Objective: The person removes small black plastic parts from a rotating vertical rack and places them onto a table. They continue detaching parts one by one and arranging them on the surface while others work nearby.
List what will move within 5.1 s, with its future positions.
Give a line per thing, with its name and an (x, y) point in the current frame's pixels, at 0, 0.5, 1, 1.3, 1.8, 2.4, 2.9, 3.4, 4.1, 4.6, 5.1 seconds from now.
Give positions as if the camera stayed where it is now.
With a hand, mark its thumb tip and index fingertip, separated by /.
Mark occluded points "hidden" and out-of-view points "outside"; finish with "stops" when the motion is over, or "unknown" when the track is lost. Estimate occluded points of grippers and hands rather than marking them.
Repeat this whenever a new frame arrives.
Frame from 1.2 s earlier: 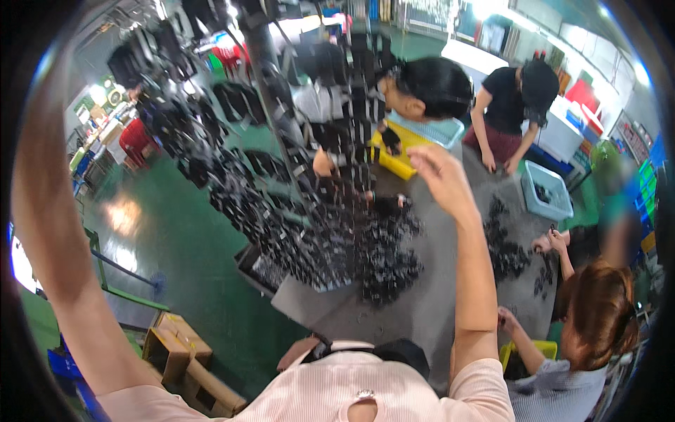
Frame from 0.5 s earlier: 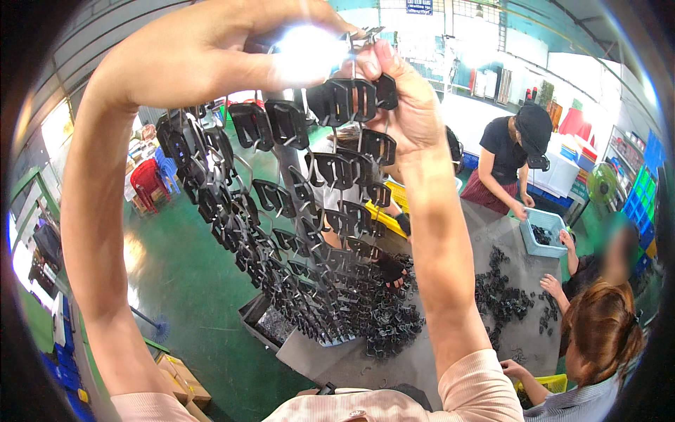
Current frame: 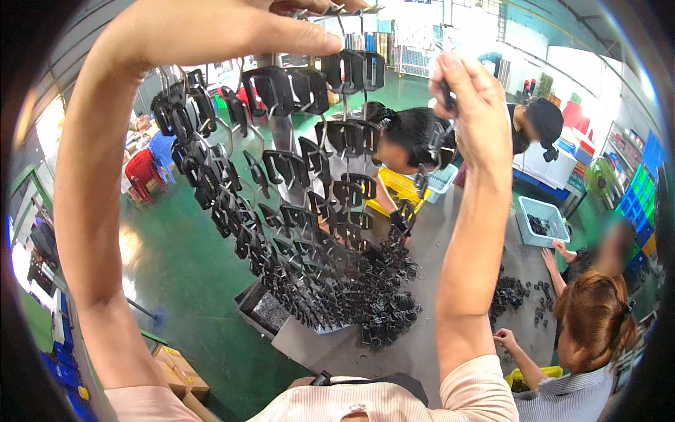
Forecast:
rotating rack of hanging black buckles: (290, 190) (285, 196) (287, 204) (279, 180) (279, 185) (279, 175) (288, 176) (282, 182) (288, 184) (298, 194) (270, 184)
chain of black plastic buckles: hidden hidden (365, 180) (356, 144) (375, 153) (433, 258) hidden hidden hidden hidden hidden
chain of black plastic buckles: hidden hidden hidden hidden hidden hidden (365, 156) (363, 158) (397, 163) (420, 217) hidden
left hand: (361, 57)/(360, 27) (367, 77)/(355, 8) (295, 58)/(319, 6) (286, 45)/outside (346, 45)/(359, 19) (347, 48)/(332, 7) (310, 55)/(336, 17) (299, 58)/(320, 19) (362, 75)/(389, 38) (356, 46)/(352, 23) (319, 80)/(348, 14)
right hand: (443, 59)/(431, 77) (415, 286)/(419, 287) (395, 48)/(354, 54) (366, 9)/(338, 31) (388, 13)/(366, 39) (452, 213)/(449, 223) (413, 181)/(404, 176) (368, 20)/(352, 48) (402, 30)/(392, 55) (438, 145)/(435, 154) (402, 235)/(405, 228)

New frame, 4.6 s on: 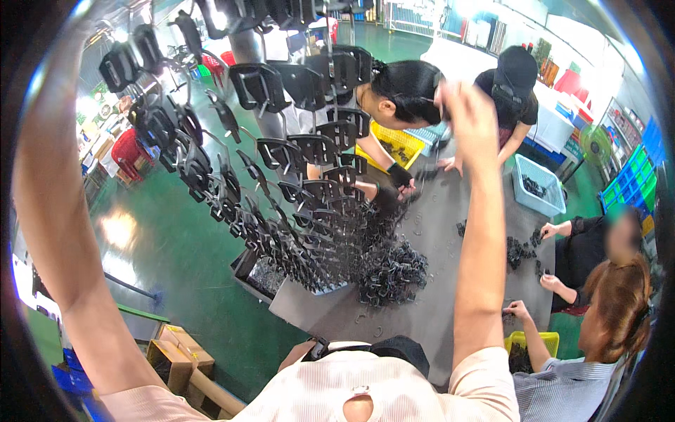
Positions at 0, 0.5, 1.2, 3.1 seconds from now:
rotating rack of hanging black buckles: (276, 153) (236, 143) (250, 145) (240, 171)
chain of black plastic buckles: hidden (335, 111) (357, 97) hidden
left hand: outside outside outside (279, 35)/outside
right hand: (444, 94)/(439, 104) (401, 192)/(404, 185) outside (400, 201)/(405, 200)

